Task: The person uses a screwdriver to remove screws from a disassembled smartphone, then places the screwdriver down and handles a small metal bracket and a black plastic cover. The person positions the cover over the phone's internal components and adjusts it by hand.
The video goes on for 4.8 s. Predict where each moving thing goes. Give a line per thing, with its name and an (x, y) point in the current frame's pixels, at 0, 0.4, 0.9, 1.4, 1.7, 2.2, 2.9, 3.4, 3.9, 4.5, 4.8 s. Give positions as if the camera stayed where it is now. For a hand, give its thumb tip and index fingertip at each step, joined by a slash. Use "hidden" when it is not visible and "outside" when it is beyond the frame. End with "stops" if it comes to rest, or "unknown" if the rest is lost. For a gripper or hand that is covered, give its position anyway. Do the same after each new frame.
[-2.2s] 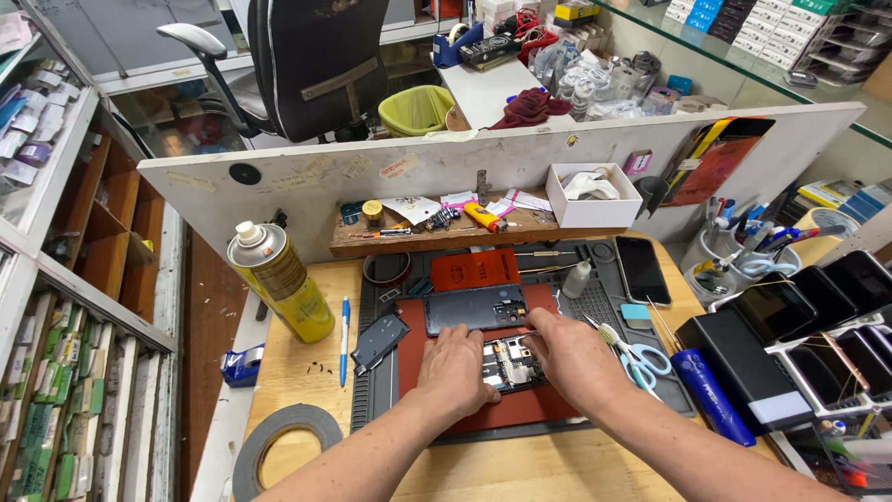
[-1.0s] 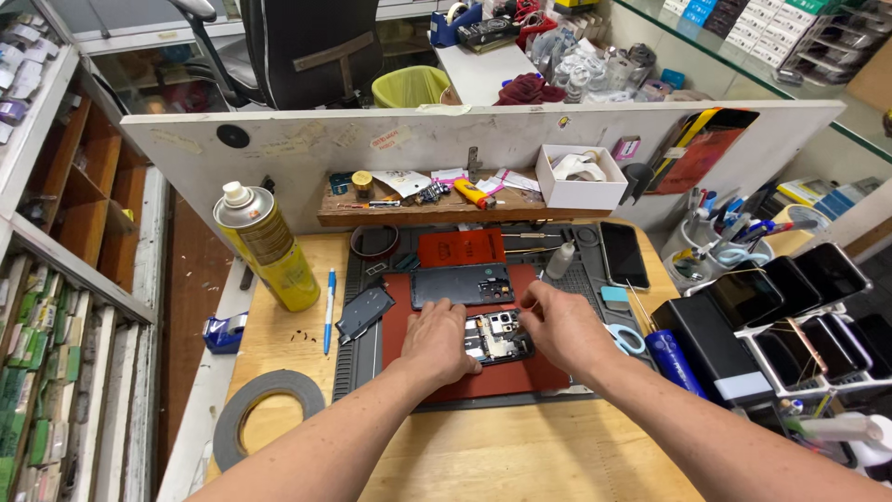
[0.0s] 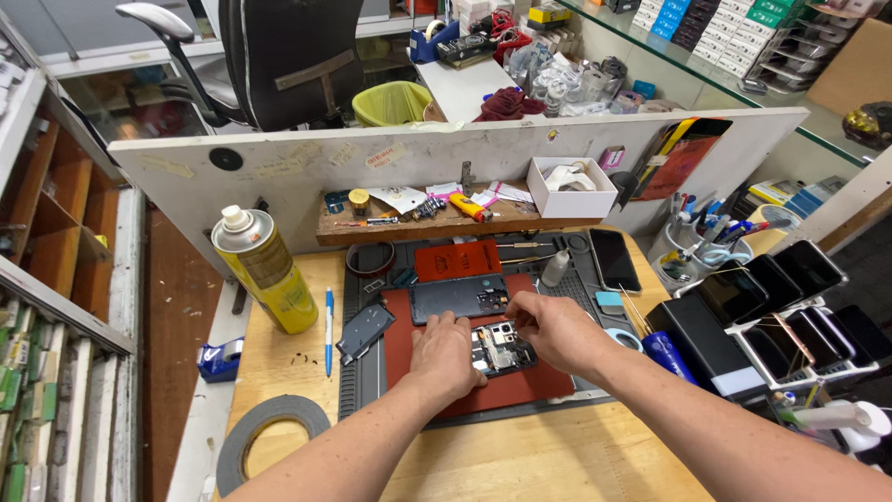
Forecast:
small precision screwdriver: (510, 318) (507, 315) (503, 311) (499, 307) (500, 308) (502, 310) (505, 312) (529, 323) (541, 327) (539, 334) (536, 345)
left hand: (485, 387)/(463, 334) (485, 387)/(461, 334) (484, 386)/(462, 333) (483, 385)/(461, 333) (483, 386)/(462, 335) (484, 383)/(463, 333) (487, 366)/(485, 358) (506, 359)/(494, 347) (439, 300)/(438, 295) (486, 381)/(466, 332) (482, 383)/(465, 338)
right hand: (521, 330)/(515, 317) (512, 324)/(508, 313) (510, 321)/(492, 308) (513, 317)/(498, 306) (509, 327)/(489, 311) (519, 320)/(502, 305) (518, 323)/(502, 309) (527, 307)/(522, 298) (547, 312)/(541, 302) (544, 323)/(536, 314) (543, 329)/(535, 319)

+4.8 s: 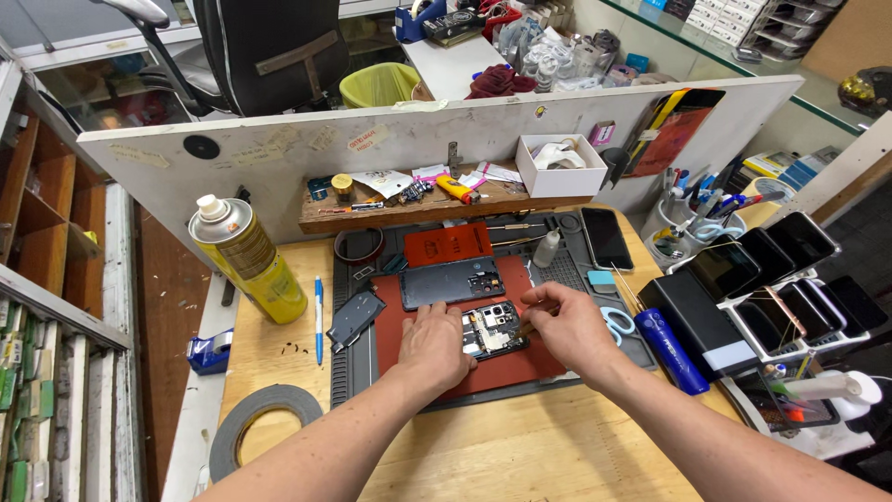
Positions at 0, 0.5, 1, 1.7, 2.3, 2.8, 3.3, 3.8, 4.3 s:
small precision screwdriver: (525, 328) (525, 329) (516, 323) (502, 314) (492, 317) (503, 314) (514, 310) (538, 321) (534, 323)
left hand: (472, 367)/(454, 323) (471, 366)/(453, 327) (471, 367)/(453, 327) (470, 367)/(452, 324) (472, 366)/(454, 320) (470, 368)/(452, 323) (486, 354)/(476, 336) (434, 284)/(436, 279) (471, 338)/(458, 316)
right hand: (532, 312)/(524, 301) (529, 315)/(524, 303) (511, 316)/(517, 310) (509, 318)/(486, 302) (501, 317)/(478, 302) (505, 318)/(483, 300) (515, 307)/(505, 290) (541, 310)/(531, 298) (536, 314)/(528, 302)

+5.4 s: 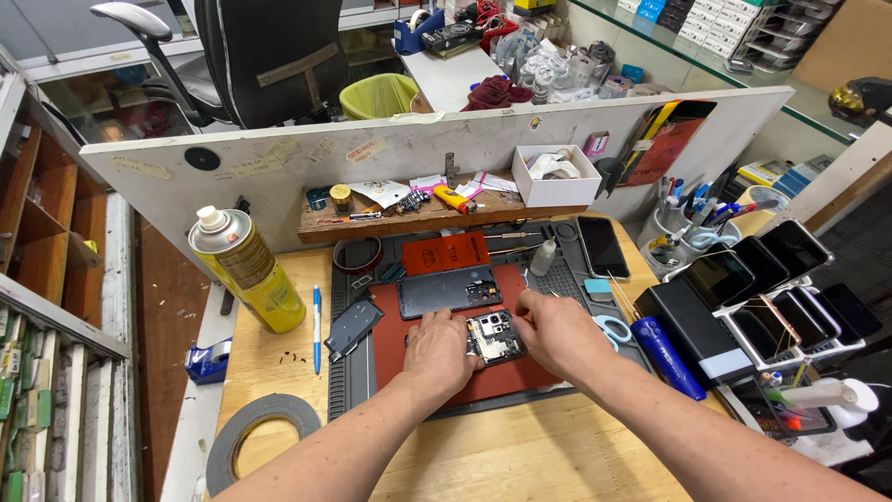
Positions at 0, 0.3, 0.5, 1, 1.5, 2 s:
right hand: (519, 320)/(523, 316) (516, 331)/(509, 318) (513, 325)/(494, 315) (513, 318)/(506, 306) (511, 327)/(510, 319) (526, 331)/(506, 322)

